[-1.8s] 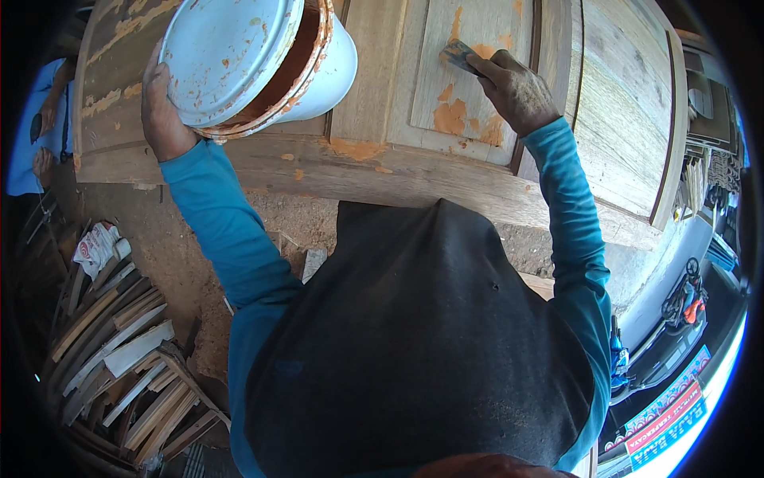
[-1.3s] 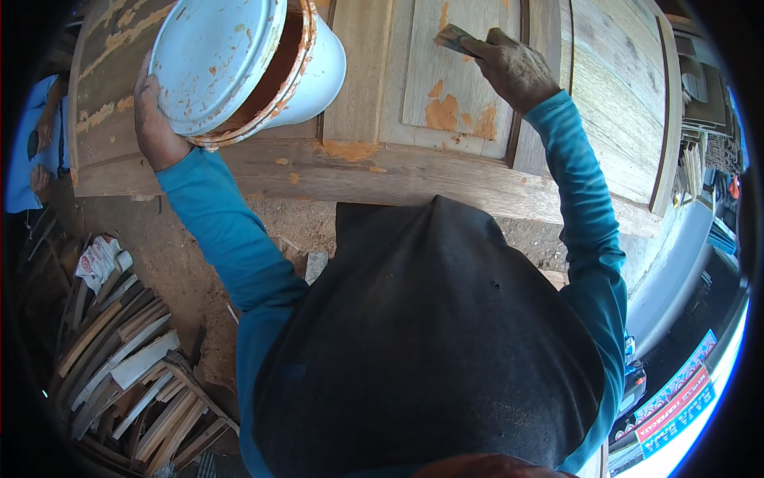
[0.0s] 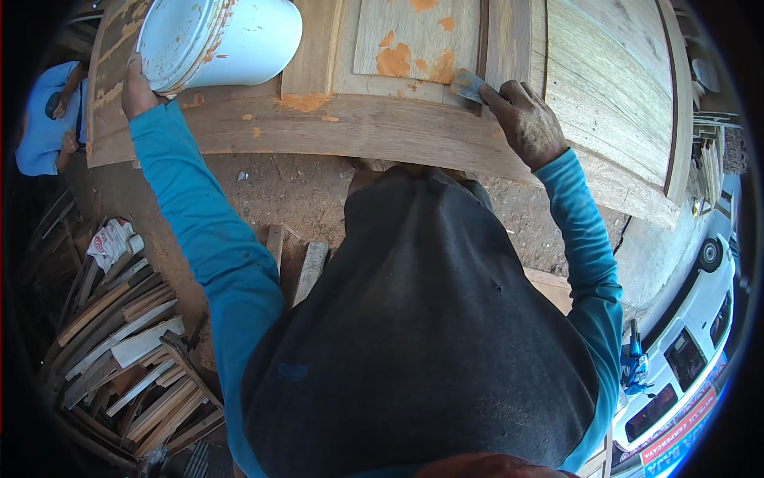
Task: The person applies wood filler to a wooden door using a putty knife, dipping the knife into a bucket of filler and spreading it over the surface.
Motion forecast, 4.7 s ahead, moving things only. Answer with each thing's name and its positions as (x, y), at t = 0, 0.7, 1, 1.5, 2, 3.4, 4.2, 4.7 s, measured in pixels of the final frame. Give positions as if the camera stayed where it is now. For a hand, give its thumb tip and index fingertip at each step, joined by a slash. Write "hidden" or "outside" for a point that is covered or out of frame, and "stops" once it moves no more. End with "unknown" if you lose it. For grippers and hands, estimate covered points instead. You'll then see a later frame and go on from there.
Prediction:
metal putty knife with dark handle: (473, 88) (495, 73) (490, 67) (504, 107) (466, 192) (441, 194) (518, 154) (553, 168)
round white bucket lid: (177, 38) (209, 3) (214, 3) (219, 9) (206, 10) (179, 26) (134, 62) hidden
left hand: (134, 58)/(145, 45) (153, 43)/(161, 27) (158, 39)/(166, 28) (157, 39)/(173, 21) (147, 42)/(159, 22) (133, 56)/(139, 42) (104, 92)/(109, 81) (127, 77)/(126, 71)
right hand: (502, 112)/(482, 88) (517, 95)/(503, 71) (500, 89)/(496, 62) (498, 133)/(510, 104) (458, 210)/(472, 190) (444, 211)/(447, 208) (518, 173)/(522, 161) (549, 173)/(540, 165)

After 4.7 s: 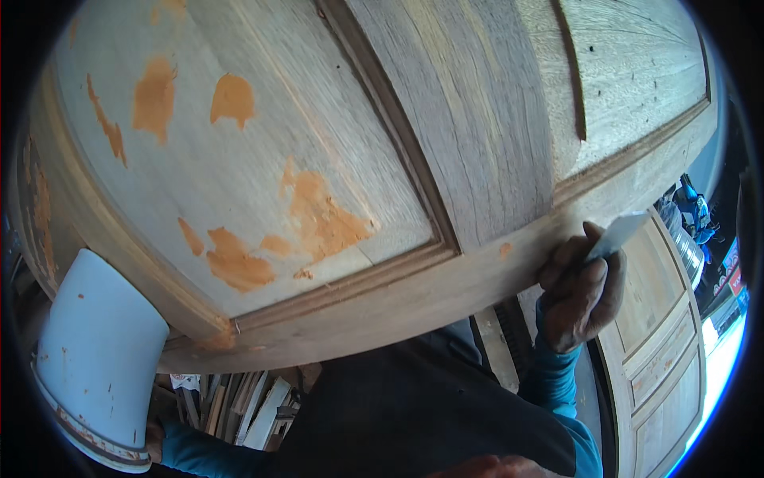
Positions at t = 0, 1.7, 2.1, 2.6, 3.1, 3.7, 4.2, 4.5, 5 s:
metal putty knife with dark handle: (611, 239) hidden hidden hidden (78, 417) (116, 435) (439, 285) (420, 261) (387, 230)
round white bucket lid: hidden (160, 282) (160, 280) (162, 282) (165, 284) (114, 359) (81, 305) (89, 301) (91, 303)
left hand: (95, 378)/(88, 366) (163, 344)/(155, 335) (164, 339)/(156, 331) (165, 341)/(158, 333) (162, 345)/(157, 330) (127, 375)/(115, 359) (93, 393)/(80, 370) (88, 388)/(75, 362) (87, 391)/(75, 363)
right hand: (607, 267)/(588, 224) (102, 299)/(104, 280) (126, 302)/(136, 278) (141, 339)/(152, 320) unknown

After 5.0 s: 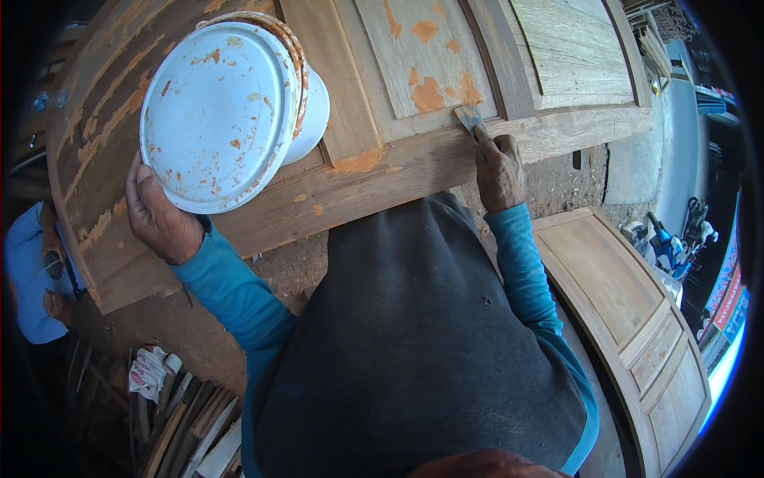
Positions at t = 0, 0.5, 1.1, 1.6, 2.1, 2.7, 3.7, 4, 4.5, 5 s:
metal putty knife with dark handle: (472, 121) (476, 120) (474, 119) (476, 124) (480, 120) (478, 117) (500, 102) (488, 103) (483, 108) (489, 98)
round white bucket lid: (216, 117) (216, 116) (215, 117) (217, 116) (220, 114) (222, 107) (222, 169) stops
left hand: (141, 171)/(144, 148) (141, 171)/(143, 147) (142, 172)/(144, 146) (142, 169)/(145, 147) (147, 164)/(149, 141) (153, 144)/(145, 127) (145, 219)/(150, 189) (250, 192)/(238, 192) (250, 190)/(241, 192) (253, 184)/(242, 188)
right hand: (478, 149)/(479, 129) (483, 145)/(482, 129) (480, 148)/(479, 127) (484, 148)/(480, 130) (491, 138)/(485, 126) (490, 137)/(484, 122) (512, 87)/(511, 82) (487, 85)/(480, 76) (469, 87)/(475, 84) (498, 79)/(493, 77)

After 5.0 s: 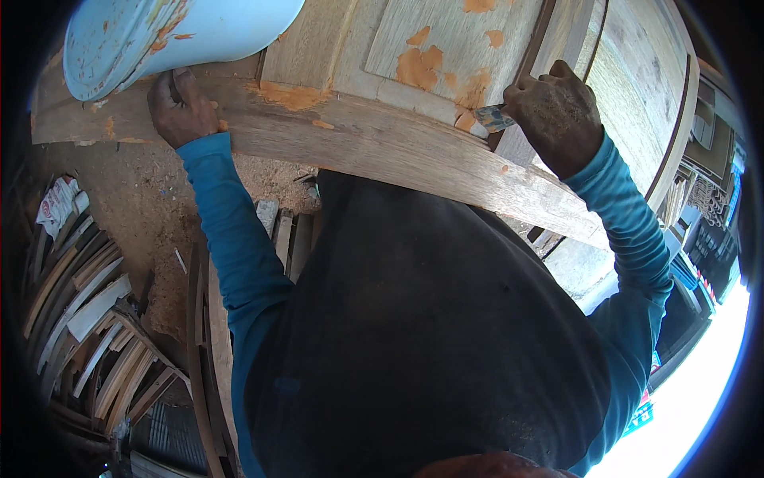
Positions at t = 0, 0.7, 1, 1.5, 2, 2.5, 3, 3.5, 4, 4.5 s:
metal putty knife with dark handle: (494, 117) (493, 130) (488, 126) (448, 107) (432, 98) (461, 103) (402, 86) (406, 85) (413, 95) (496, 16)
left hand: (182, 67)/(175, 66) (189, 66)/(179, 65) (189, 65)/(179, 63) (192, 65)/(182, 60) (194, 63)/(185, 59) (195, 66)/(186, 62) (197, 65)/(187, 60) (200, 65)/(191, 62) (201, 68)/(193, 63) (209, 70)/(196, 59)
right hand: (520, 106)/(516, 101) (526, 129)/(521, 129) (512, 125)/(506, 124) (479, 91)/(470, 87) (442, 82)/(433, 66) (482, 93)/(482, 81) (413, 74)/(411, 58) (425, 71)/(423, 53) (447, 95)/(444, 78) (510, 42)/(518, 31)

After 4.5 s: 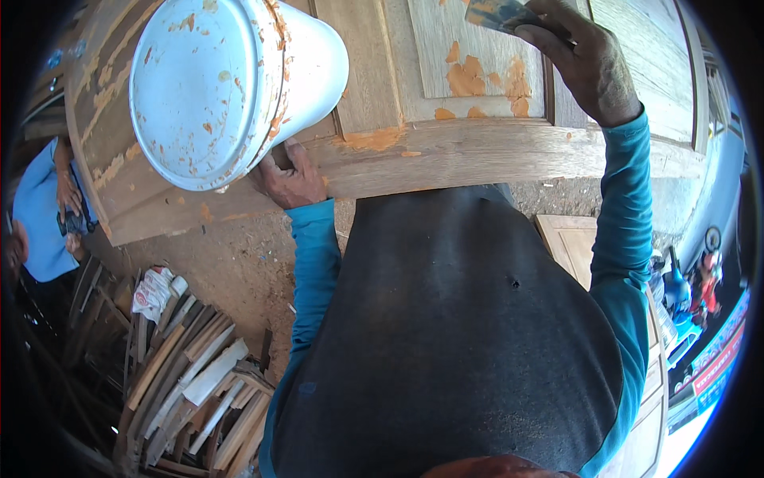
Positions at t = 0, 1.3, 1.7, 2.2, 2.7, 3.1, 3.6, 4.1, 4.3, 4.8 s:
metal putty knife with dark handle: (504, 16) (523, 201) (513, 180) (484, 139) (460, 118) (458, 116) (465, 134) (533, 121) (524, 115) (521, 118)
left hand: (290, 139)/(273, 133) (291, 139)/(289, 129) (296, 144)/(292, 135) (302, 150)/(297, 138) (302, 153)/(299, 141) unknown
right hand: (525, 34)/(525, 21) (519, 224)/(527, 207) (516, 201)/(520, 188) (486, 167)/(493, 146) (458, 146)/(470, 126) (452, 153)/(465, 129) (473, 160)/(476, 145) (530, 149)/(539, 130) (521, 146)/(530, 124) (527, 150)/(525, 129)

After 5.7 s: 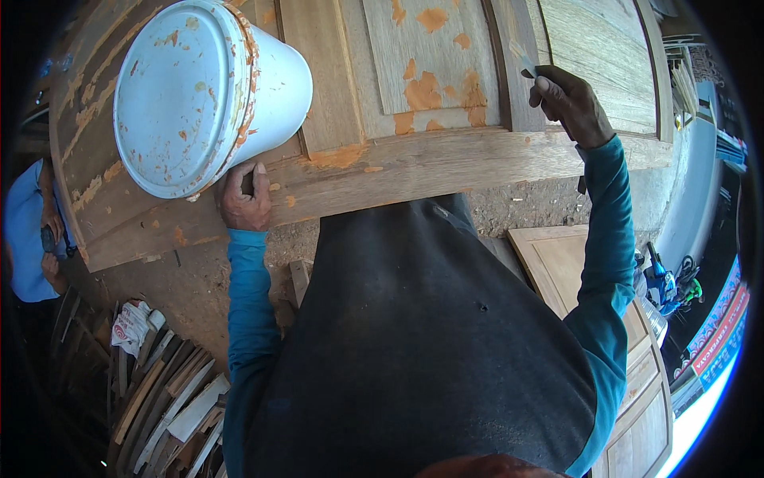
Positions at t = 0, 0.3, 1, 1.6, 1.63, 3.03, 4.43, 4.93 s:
metal putty knife with dark handle: (528, 66) (500, 73) (470, 92) (463, 60) (464, 69) (454, 47) (472, 101) (480, 137)
left hand: (260, 166)/(254, 164) (249, 157)/(245, 161) (239, 164)/(226, 167) (237, 164)/(232, 169) (237, 164)/(231, 169) (236, 161)/(232, 167) (243, 158)/(239, 162) (263, 159)/(257, 161)
right hand: (540, 78)/(529, 76) (518, 63)/(515, 67) (470, 84)/(462, 63) (465, 56)/(462, 35) (466, 65)/(462, 43) (460, 50)/(462, 35) (487, 125)/(482, 96) (486, 149)/(487, 128)

